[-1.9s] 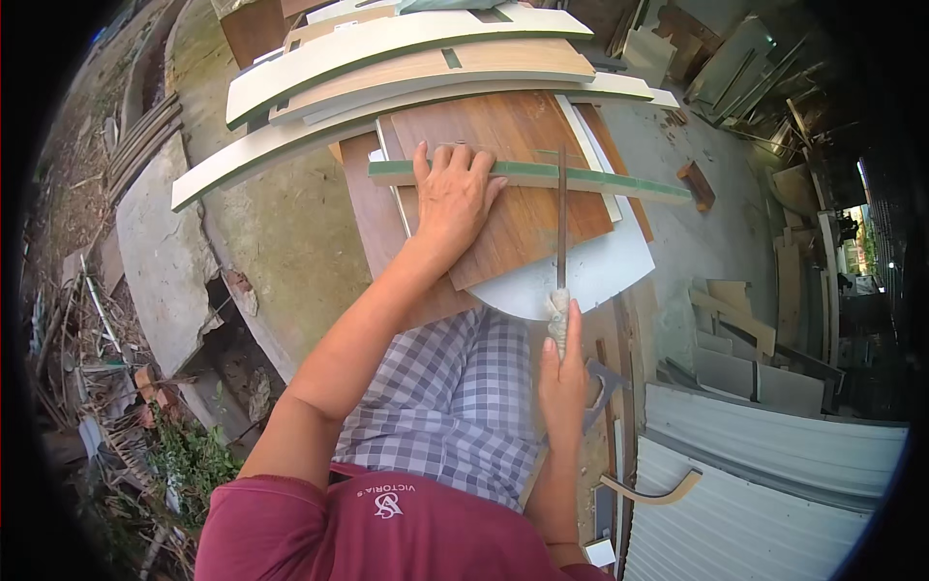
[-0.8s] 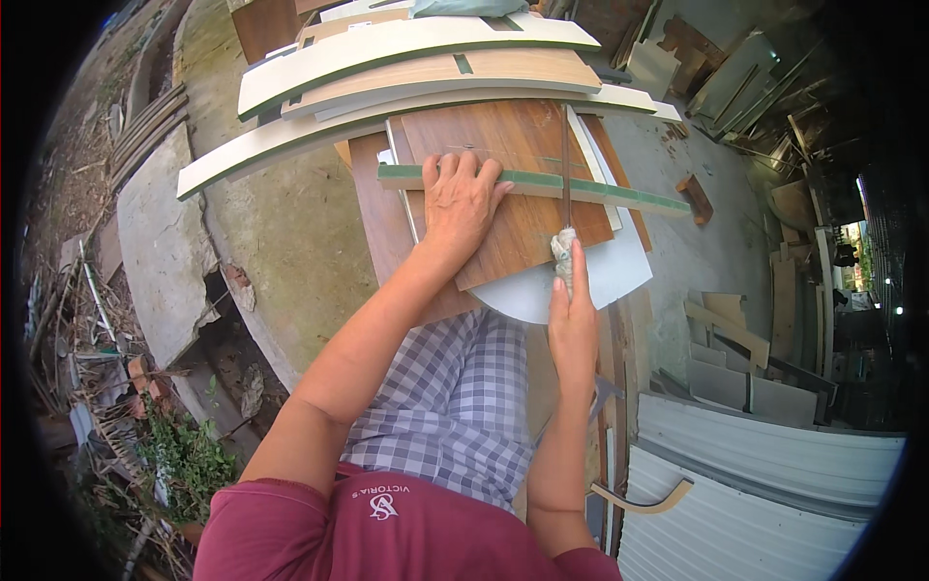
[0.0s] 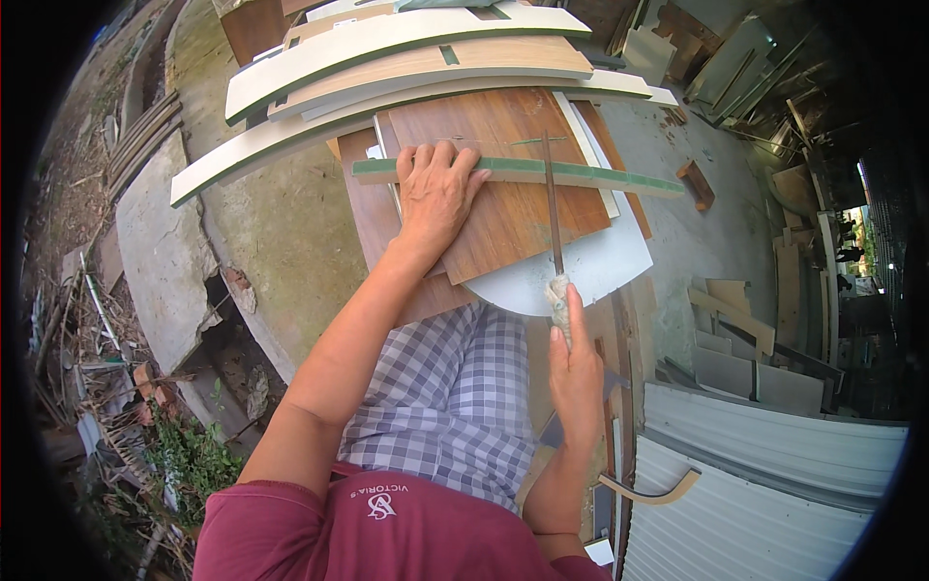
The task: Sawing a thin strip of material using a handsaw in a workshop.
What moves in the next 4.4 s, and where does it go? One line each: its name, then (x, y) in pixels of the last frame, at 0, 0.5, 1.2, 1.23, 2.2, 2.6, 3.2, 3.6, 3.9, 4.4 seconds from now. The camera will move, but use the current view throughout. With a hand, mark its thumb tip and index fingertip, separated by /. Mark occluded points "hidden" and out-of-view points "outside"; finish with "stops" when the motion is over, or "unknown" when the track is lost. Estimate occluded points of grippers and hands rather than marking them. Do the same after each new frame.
thin wooden strip with green edge: (520, 170) (516, 170) (516, 172) (517, 173) (511, 172) (515, 173) (518, 175) (513, 172) (503, 152) (514, 175)
narrow handsaw with cloth-wrapped handle: (555, 240) (549, 226) (548, 270) (546, 276) (541, 273) (539, 193) (540, 183) (528, 269) (539, 241) (532, 189)
left hand: (480, 171)/(472, 157) (486, 174)/(472, 161) (486, 175)/(473, 163) (485, 175)/(473, 163) (506, 143)/(485, 144) (504, 149)/(490, 156) (508, 152)/(494, 157) (504, 146)/(490, 152) (494, 134)/(479, 144) (498, 154)/(485, 159)
right hand: (555, 326)/(571, 281) (541, 315)/(562, 273) (533, 354)/(556, 313) (531, 361)/(554, 321) (536, 370)/(556, 324) (539, 287)/(555, 242) (535, 272)/(553, 230) (516, 358)/(537, 315) (537, 334)/(555, 287) (521, 283)/(540, 241)

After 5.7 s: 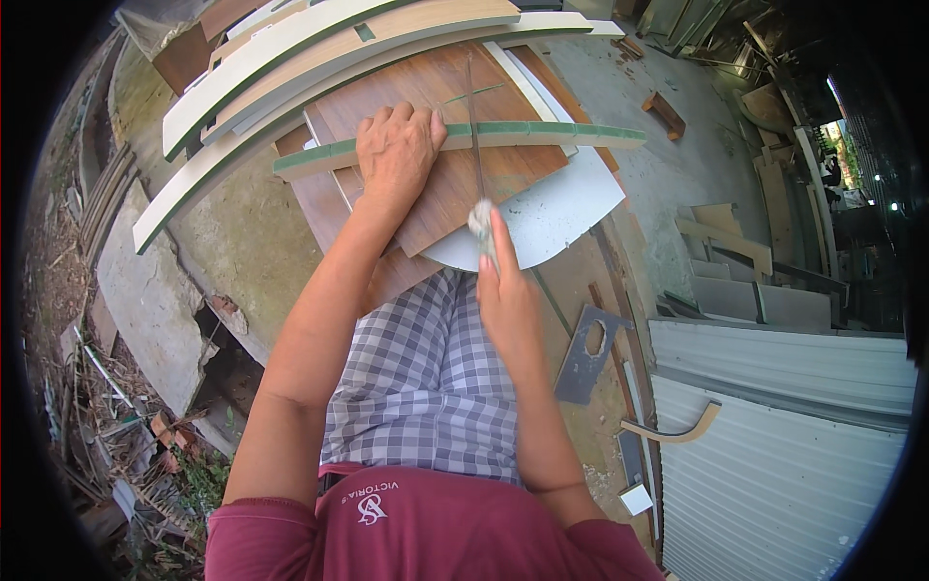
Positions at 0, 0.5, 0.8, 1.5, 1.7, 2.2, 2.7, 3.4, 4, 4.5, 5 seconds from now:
thin wooden strip with green edge: (459, 137) (456, 137) (489, 169) (467, 125) (469, 123) (474, 117) (479, 116) (561, 130) (615, 145) hidden hidden
narrow handsaw with cloth-wrapped handle: (478, 167) (475, 133) (513, 172) (493, 155) (492, 159) (497, 132) (495, 133) (494, 171) (494, 207) hidden hidden
left hand: (436, 117)/(422, 125) (436, 120)/(425, 129) (473, 140)/(459, 148) (449, 101)/(436, 114) (451, 101)/(439, 111) (461, 95)/(448, 106) (458, 94)/(445, 105) (450, 93)/(439, 108) (450, 87)/(433, 99) stops
right hand: (480, 263)/(496, 214) (477, 229)/(492, 184) (500, 262)/(519, 216) (496, 249)/(510, 205) (492, 255)/(506, 211) (502, 222)/(515, 178) (501, 216)/(515, 174) (494, 244)/(507, 200) (491, 252)/(504, 207) (496, 210)/(503, 168) (499, 195)/(508, 155)

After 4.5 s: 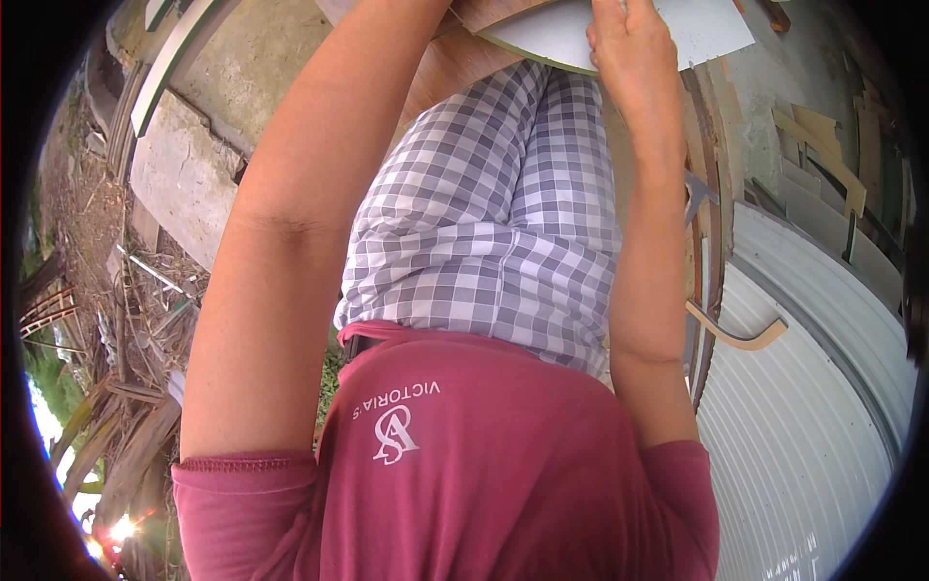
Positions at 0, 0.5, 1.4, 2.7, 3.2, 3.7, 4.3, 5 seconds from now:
narrow handsaw with cloth-wrapped handle: hidden hidden (594, 19) hidden hidden (604, 46) (612, 17) outside
right hand: outside outside (590, 87)/(614, 32) (608, 2)/outside (610, 26)/outside (599, 82)/(624, 26) (614, 29)/outside outside

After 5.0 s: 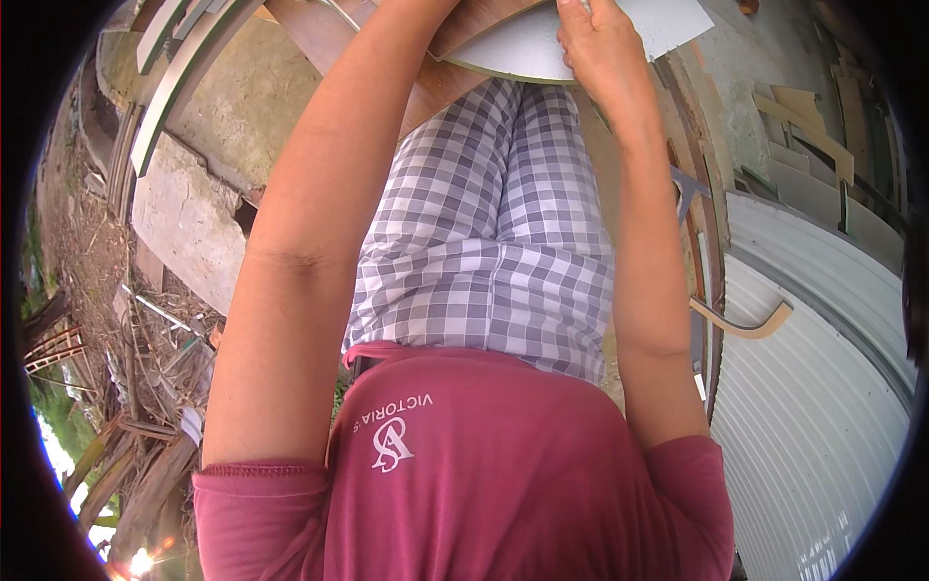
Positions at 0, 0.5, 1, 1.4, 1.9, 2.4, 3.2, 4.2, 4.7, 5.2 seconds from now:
narrow handsaw with cloth-wrapped handle: (575, 1) outside outside (577, 0) outside (572, 4) outside outside outside outside
right hand: outside outside (586, 12)/outside (587, 49)/outside (587, 61)/(602, 11) (585, 97)/(600, 46) (587, 85)/(598, 35) (580, 53)/(599, 8) (581, 70)/(601, 23) (581, 79)/(593, 37)

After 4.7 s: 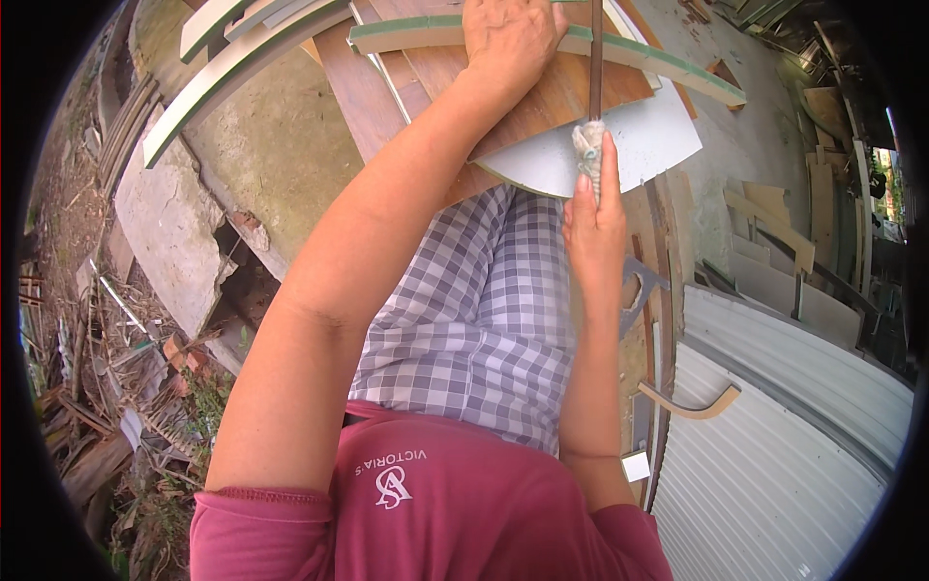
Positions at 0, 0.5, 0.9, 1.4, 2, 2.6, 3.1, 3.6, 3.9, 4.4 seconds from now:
thin wooden strip with green edge: (569, 39) (565, 38) (559, 38) (562, 41) (559, 38) (559, 42) (560, 42) (561, 43) (541, 20) (554, 44)
narrow handsaw with cloth-wrapped handle: (595, 87) (594, 87) (583, 138) (580, 149) (576, 144) (575, 139) (580, 158) (576, 172) (562, 136) (619, 154)
left hand: (552, 10)/(528, 16) (549, 12)/(527, 18) (548, 11)/(528, 17) (548, 13)/(528, 21) (543, 12)/(521, 18) (544, 13)/(524, 20) (544, 14)/(527, 21) (547, 16)/(528, 23) outside/(513, 9) (536, 19)/(519, 26)
right hand: (580, 186)/(605, 144) (577, 194)/(595, 153) (566, 237)/(589, 194) (560, 244)/(589, 199) (556, 241)/(584, 195) (555, 239)/(579, 197) (560, 255)/(588, 209) (557, 267)/(585, 221) (549, 246)/(571, 196) (589, 262)/(621, 220)

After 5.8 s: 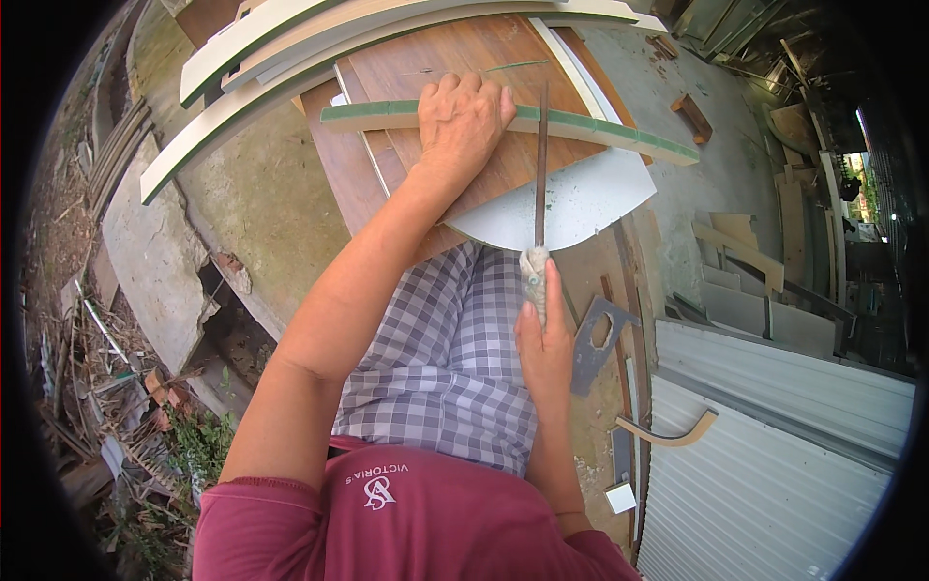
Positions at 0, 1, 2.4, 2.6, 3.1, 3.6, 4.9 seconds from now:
narrow handsaw with cloth-wrapped handle: (540, 200) (539, 216) (553, 143) (536, 222) (536, 208) (539, 185) (531, 196)
right hand: (530, 300)/(553, 255) (527, 308)/(547, 265) (533, 240)/(555, 197) (520, 310)/(542, 267) (521, 302)/(545, 258) (524, 284)/(547, 241) (524, 291)/(540, 246)

